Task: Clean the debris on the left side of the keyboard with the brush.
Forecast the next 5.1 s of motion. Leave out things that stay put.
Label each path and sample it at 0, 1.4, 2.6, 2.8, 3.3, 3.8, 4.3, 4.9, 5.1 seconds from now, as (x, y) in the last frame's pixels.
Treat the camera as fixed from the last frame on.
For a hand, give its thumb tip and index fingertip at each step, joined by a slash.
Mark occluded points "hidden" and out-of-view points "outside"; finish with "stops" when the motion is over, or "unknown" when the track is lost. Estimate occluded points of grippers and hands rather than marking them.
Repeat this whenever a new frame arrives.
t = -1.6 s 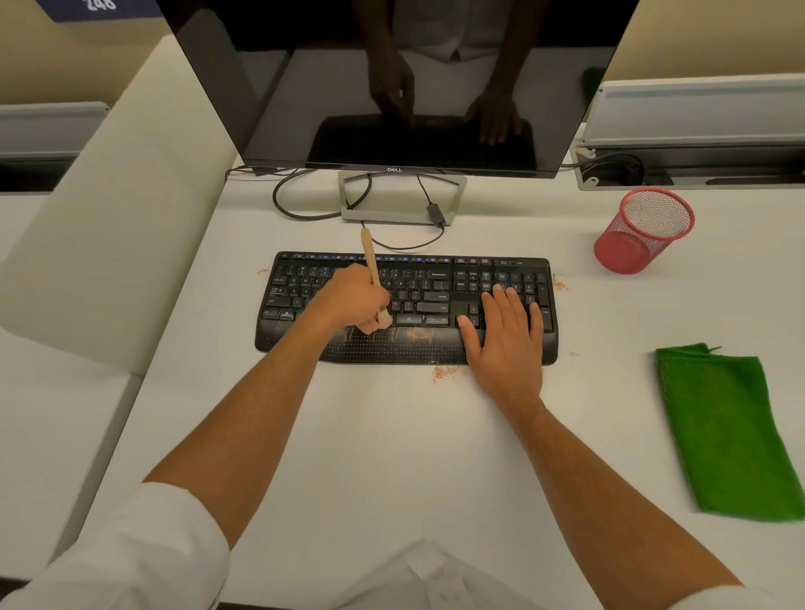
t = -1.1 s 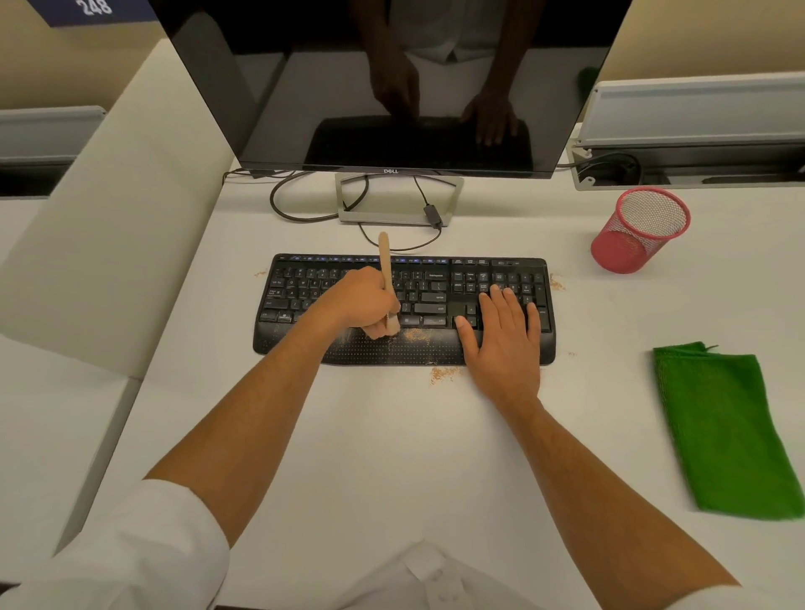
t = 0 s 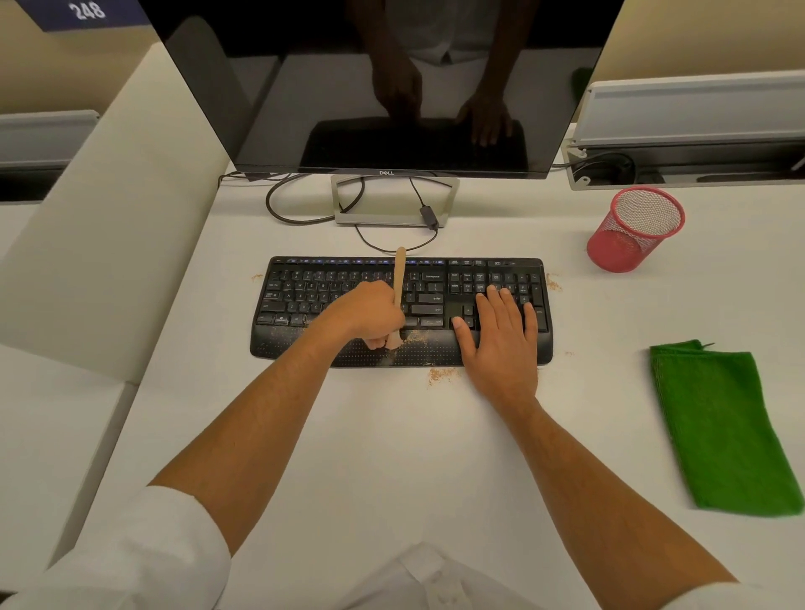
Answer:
wooden-handled brush: (398, 299) (361, 277) (357, 281) (359, 272) (358, 266) (333, 290) (355, 287) (359, 287) (363, 284)
left hand: (399, 309)/(395, 320) (368, 287)/(370, 296) (362, 291)/(361, 299) (364, 279)/(364, 293) (364, 277)/(361, 287) (340, 301)/(336, 311) (359, 304)/(355, 311) (355, 304)/(349, 310) (362, 297)/(355, 301)

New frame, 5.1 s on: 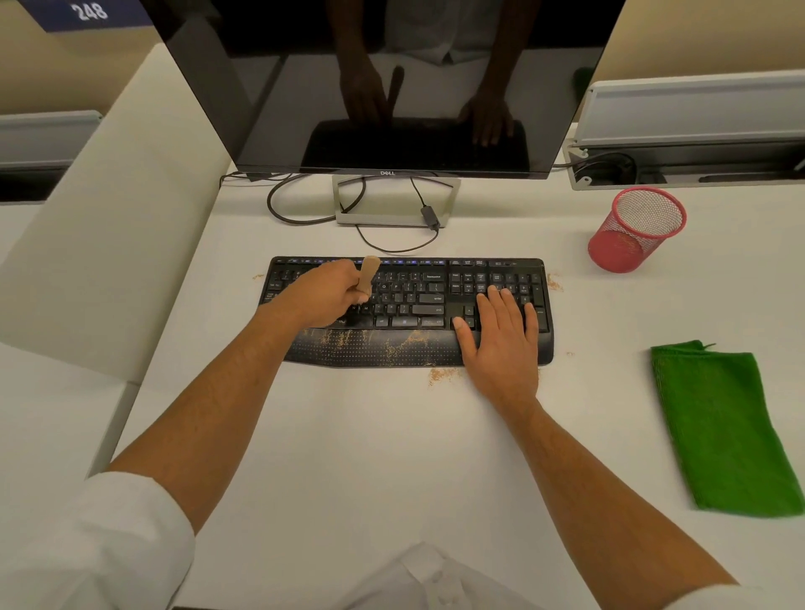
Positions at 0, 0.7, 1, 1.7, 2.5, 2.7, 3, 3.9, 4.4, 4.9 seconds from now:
wooden-handled brush: (364, 284) (363, 279) (356, 282) (364, 281) (347, 264) (328, 265) (320, 271) (348, 275) (341, 265) (307, 266)
left hand: (363, 298)/(356, 302) (365, 295)/(359, 304) (362, 304)/(352, 313) (362, 300)/(354, 306) (352, 276)/(349, 282) (338, 278)/(335, 284) (331, 284)/(327, 291) (347, 290)/(339, 297) (346, 278)/(342, 287) (321, 274)/(317, 285)

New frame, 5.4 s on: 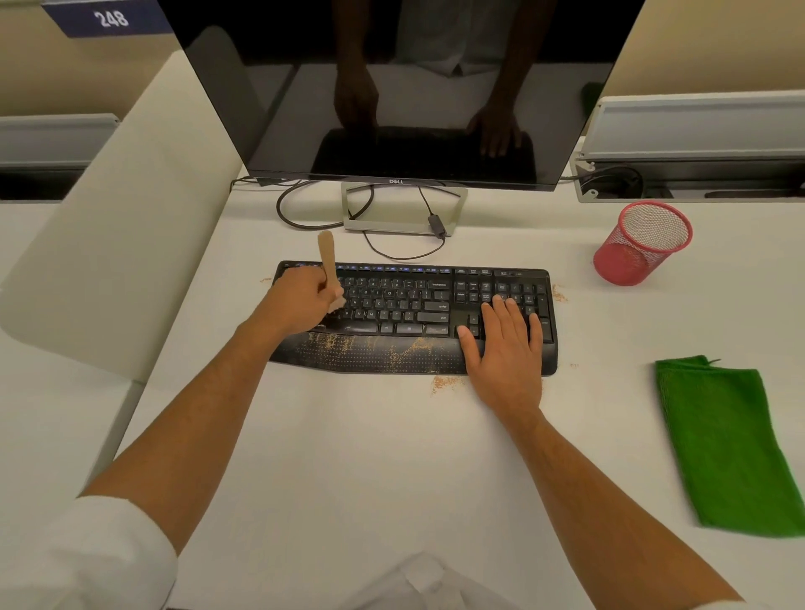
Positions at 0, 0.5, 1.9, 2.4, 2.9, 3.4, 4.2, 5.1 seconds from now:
wooden-handled brush: (331, 274) (345, 289) (326, 286) (326, 284) (306, 276) (300, 284) (270, 266) (259, 265)
left hand: (339, 283)/(334, 295) (345, 304)/(336, 313) (330, 302)/(323, 312) (324, 307)/(317, 311) (315, 291)/(310, 300) (308, 298)/(305, 307) (286, 277)/(283, 289) (273, 277)/(274, 285)

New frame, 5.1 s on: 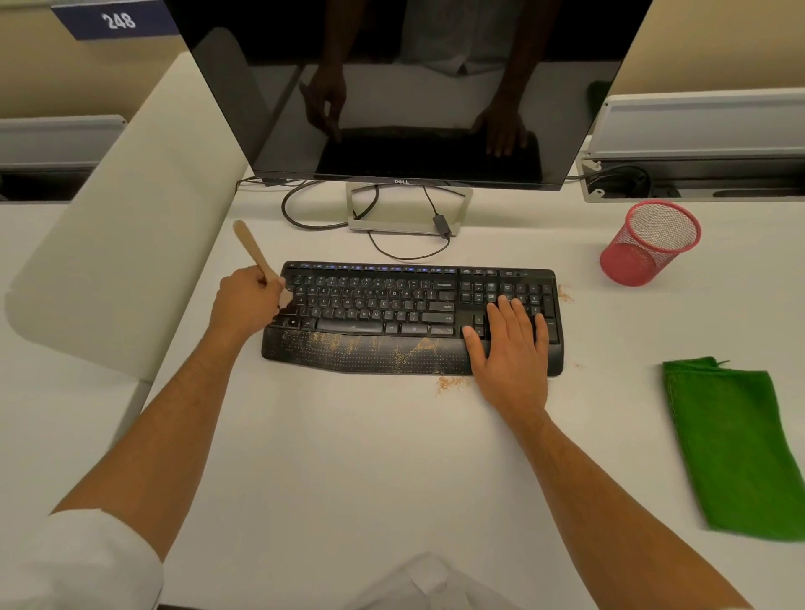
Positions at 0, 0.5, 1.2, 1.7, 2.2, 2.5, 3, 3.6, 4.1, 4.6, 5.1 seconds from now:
wooden-handled brush: (264, 265) (270, 276) (274, 286) (269, 287) (277, 290) (260, 281) (256, 286) (268, 305) (279, 323) (258, 307) (284, 310)
left hand: (279, 277)/(279, 285) (285, 287)/(283, 292) (282, 297)/(279, 302) (274, 297)/(264, 306) (282, 303)/(276, 318) (270, 289)/(270, 298) (267, 301)/(266, 310) (276, 318)/(277, 322) (282, 325)/(288, 323) (257, 318)/(252, 328) (293, 326)/(290, 335)

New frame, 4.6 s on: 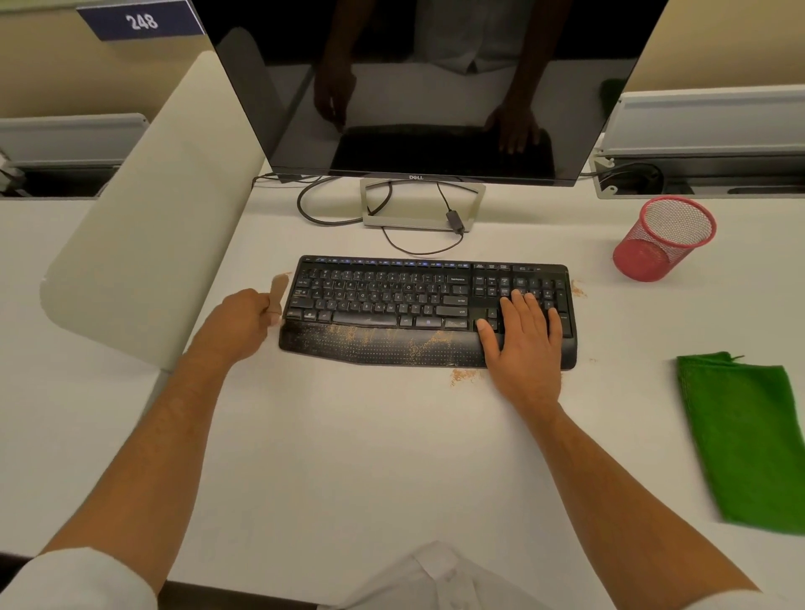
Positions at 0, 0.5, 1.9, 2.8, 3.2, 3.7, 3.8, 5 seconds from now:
wooden-handled brush: (275, 299) (302, 303) (321, 279) (290, 280) (297, 303) (289, 292) (283, 282) (322, 300)
left hand: (275, 311)/(270, 320) (310, 318)/(307, 327) (326, 290)/(326, 297) (301, 290)/(300, 293) (300, 313)/(301, 317) (292, 310)/(294, 316) (291, 296)/(294, 302) (339, 308)/(338, 309)

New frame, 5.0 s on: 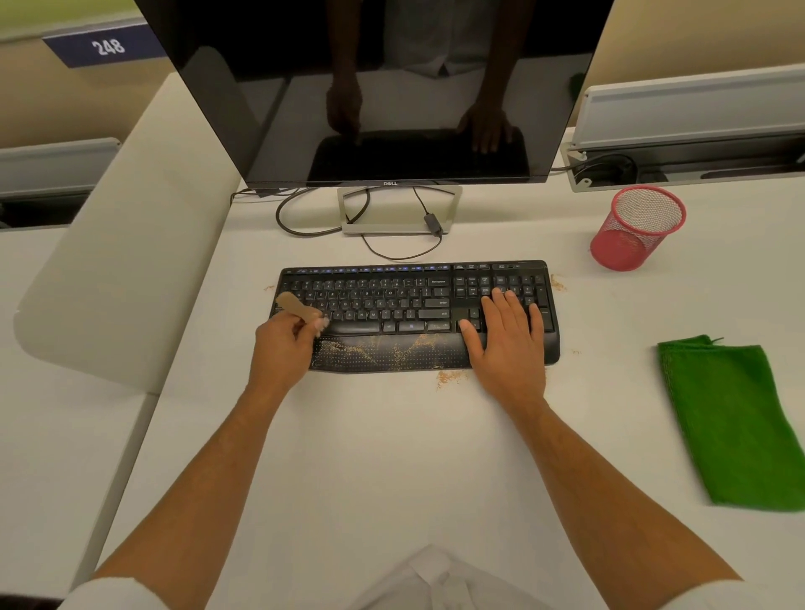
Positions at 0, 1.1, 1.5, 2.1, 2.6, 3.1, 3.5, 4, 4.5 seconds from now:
wooden-handled brush: (303, 312) (344, 337) (303, 329) (308, 324) (307, 341) (306, 333) (354, 341) (349, 315) (363, 308)
left hand: (320, 319)/(320, 320) (355, 349)/(362, 347) (313, 333)/(316, 338) (328, 326)/(330, 331) (332, 336)/(322, 335) (333, 324)/(323, 325) (375, 335)/(367, 342) (370, 313)/(364, 316) (372, 312)/(372, 320)

